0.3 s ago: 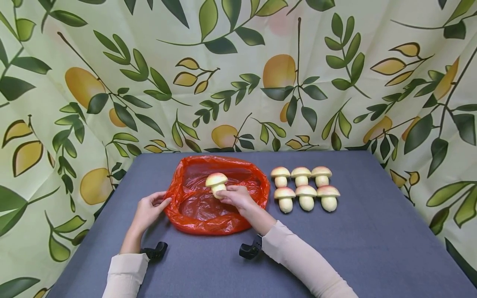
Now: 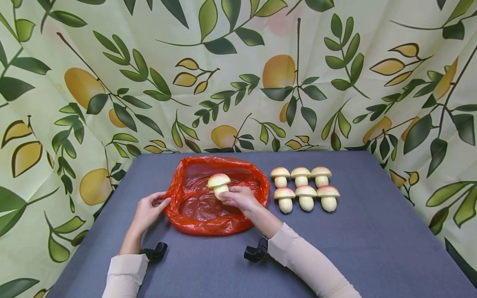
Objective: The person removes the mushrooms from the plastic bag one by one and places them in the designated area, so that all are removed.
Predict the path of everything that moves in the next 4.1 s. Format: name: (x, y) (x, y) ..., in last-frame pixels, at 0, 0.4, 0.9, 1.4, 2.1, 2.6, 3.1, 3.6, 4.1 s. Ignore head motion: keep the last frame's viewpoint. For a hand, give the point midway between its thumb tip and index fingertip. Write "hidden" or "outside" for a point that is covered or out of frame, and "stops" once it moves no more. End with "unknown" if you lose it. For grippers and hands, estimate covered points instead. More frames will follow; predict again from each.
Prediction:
cream mushroom with reddish cap: (220, 185) (223, 189) (233, 194) (246, 199) (259, 203) (269, 210) (274, 213) (280, 217) hidden
right hand: (222, 193) (225, 197) (237, 203) (249, 210) (263, 214) (271, 220) (276, 224) (282, 228) unknown

